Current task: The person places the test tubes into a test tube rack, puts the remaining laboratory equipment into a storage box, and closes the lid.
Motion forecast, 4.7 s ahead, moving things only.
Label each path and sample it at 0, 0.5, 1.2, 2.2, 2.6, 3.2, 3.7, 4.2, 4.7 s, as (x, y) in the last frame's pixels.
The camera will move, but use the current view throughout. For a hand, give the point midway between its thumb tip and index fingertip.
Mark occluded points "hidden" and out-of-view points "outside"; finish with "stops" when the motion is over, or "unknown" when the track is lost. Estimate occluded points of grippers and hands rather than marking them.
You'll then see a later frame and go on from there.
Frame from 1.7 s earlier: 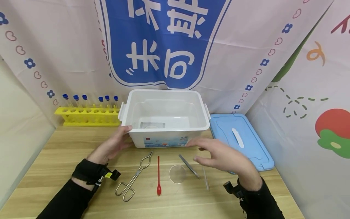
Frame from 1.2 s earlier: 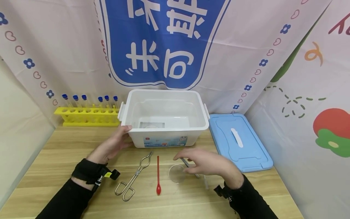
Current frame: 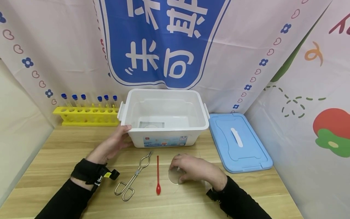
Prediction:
clear round watch glass: (176, 175) (175, 176) (177, 160) (186, 126) (186, 118) (186, 117) (185, 120) (186, 123) hidden
right hand: (170, 176) (170, 175) (173, 161) (181, 127) (181, 119) (180, 118) (180, 122) (180, 125) (178, 128)

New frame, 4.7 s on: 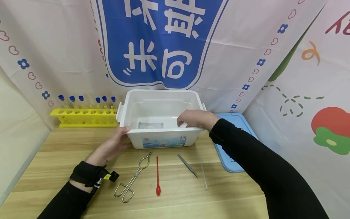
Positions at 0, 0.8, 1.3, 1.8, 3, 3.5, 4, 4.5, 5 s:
right hand: (177, 128) (175, 134) (173, 125) (173, 116) (163, 117) (158, 125) (154, 138) (149, 159) (151, 169)

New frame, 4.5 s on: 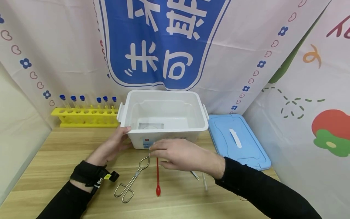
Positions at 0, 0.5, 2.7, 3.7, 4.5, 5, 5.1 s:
red plastic spoon: (158, 178) (158, 178) (155, 174) (155, 138) (158, 119) stops
right hand: (150, 159) (151, 169) (156, 170) (158, 138) (160, 121) stops

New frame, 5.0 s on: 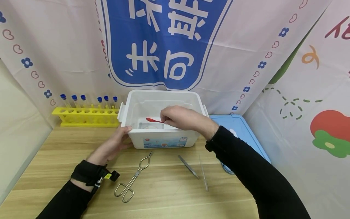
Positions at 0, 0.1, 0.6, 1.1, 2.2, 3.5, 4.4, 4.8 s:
red plastic spoon: (159, 122) (158, 122) (158, 124) (153, 128) hidden hidden hidden hidden
right hand: (160, 122) (159, 123) (159, 125) (159, 129) (156, 133) (156, 116) (155, 116) (151, 124)

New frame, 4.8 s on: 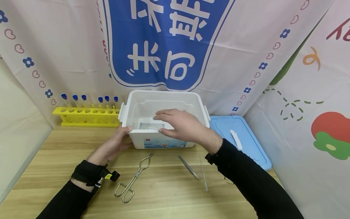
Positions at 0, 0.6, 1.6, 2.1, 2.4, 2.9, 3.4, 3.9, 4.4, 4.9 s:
metal crucible tongs: (135, 178) (135, 178) (135, 178) (135, 178) (134, 178) (133, 178) (135, 176) (145, 176) (152, 178) (154, 176)
right hand: (152, 124) (149, 140) (141, 168) (140, 173) (137, 177) (140, 178) (141, 174) (151, 174) (157, 177) (157, 175)

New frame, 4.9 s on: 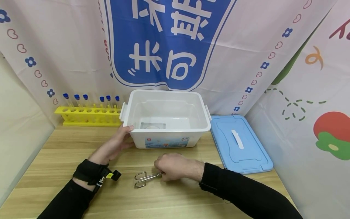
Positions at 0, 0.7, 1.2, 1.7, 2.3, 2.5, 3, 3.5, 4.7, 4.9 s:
metal crucible tongs: (155, 176) (153, 176) (157, 173) (158, 162) (161, 147) (164, 140) (166, 125) (166, 114) (157, 121) (156, 123)
right hand: (159, 175) (153, 176) (157, 170) (162, 156) (167, 142) (169, 136) (171, 121) (169, 112) (158, 117) (156, 120)

